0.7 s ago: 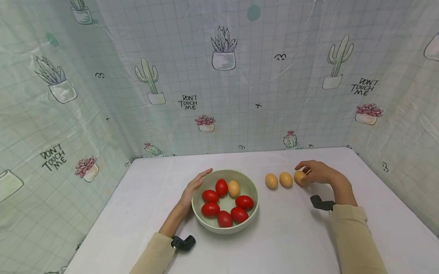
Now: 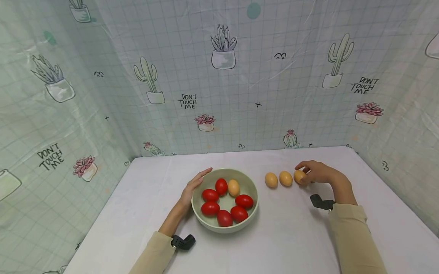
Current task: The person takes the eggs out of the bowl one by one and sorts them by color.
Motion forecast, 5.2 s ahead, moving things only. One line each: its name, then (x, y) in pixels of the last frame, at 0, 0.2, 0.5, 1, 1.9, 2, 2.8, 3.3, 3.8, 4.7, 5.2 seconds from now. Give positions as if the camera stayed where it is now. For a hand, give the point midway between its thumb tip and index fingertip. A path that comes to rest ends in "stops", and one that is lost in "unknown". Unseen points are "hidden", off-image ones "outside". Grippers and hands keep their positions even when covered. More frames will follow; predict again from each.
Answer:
right hand: (298, 178) (298, 178) (299, 178) (296, 177) (298, 176) (299, 175) (295, 164) (279, 160) (255, 168) (226, 186) (224, 191)

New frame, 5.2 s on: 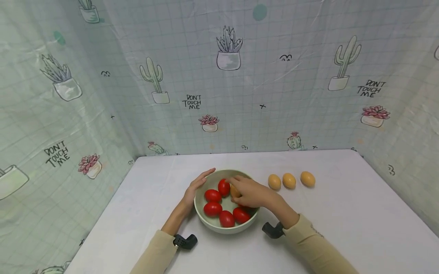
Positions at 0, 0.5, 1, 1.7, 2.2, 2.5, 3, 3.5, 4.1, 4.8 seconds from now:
tan egg: (235, 190) (232, 199) (231, 200) (232, 198) (231, 194) (232, 191) (233, 188) (235, 184) (237, 184) (250, 182)
right hand: (227, 191) (229, 199) (228, 203) (229, 200) (228, 196) (228, 193) (225, 191) (230, 190) (231, 188) (243, 185)

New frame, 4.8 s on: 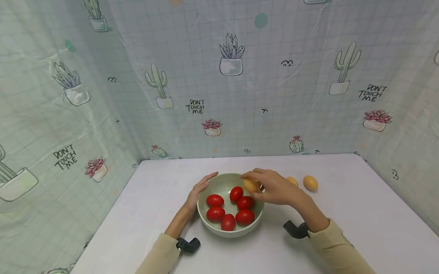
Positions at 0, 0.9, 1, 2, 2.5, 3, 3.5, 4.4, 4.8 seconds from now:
tan egg: (252, 185) (282, 176) (288, 176) (316, 170) (326, 174) (326, 180) stops
right hand: (245, 188) (278, 179) (284, 178) (313, 172) (322, 174) (323, 180) stops

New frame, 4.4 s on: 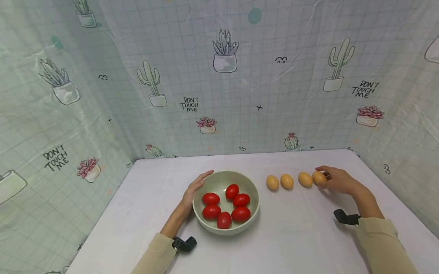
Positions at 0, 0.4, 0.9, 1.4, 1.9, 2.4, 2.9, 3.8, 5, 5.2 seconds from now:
right hand: (317, 179) (317, 179) (316, 173) (300, 170) (283, 174) (261, 178) (229, 181) (209, 179) (206, 199) (207, 199)

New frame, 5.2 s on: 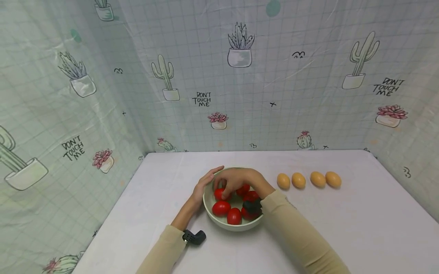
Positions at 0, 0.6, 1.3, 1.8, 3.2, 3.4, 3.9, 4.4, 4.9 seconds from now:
red egg: (222, 195) (229, 183) (260, 176) (278, 182) (288, 203) stops
right hand: (218, 195) (224, 184) (252, 177) (273, 185) (283, 204) (284, 206) (284, 205) (286, 203) (287, 198)

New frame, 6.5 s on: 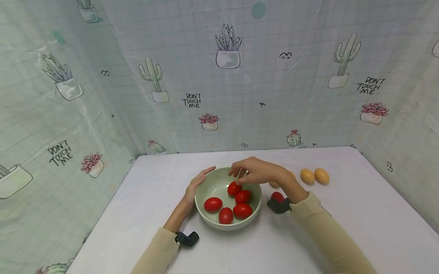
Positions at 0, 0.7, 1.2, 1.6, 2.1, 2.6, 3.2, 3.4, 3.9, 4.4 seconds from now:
red egg: (213, 204) (213, 204) (213, 205) (214, 204) (216, 194) (221, 187) (237, 177) (246, 176) (275, 179) (291, 185)
right hand: (231, 181) (209, 196) (208, 204) (210, 203) (213, 195) (213, 186) (232, 179) (242, 178) (271, 181) (287, 187)

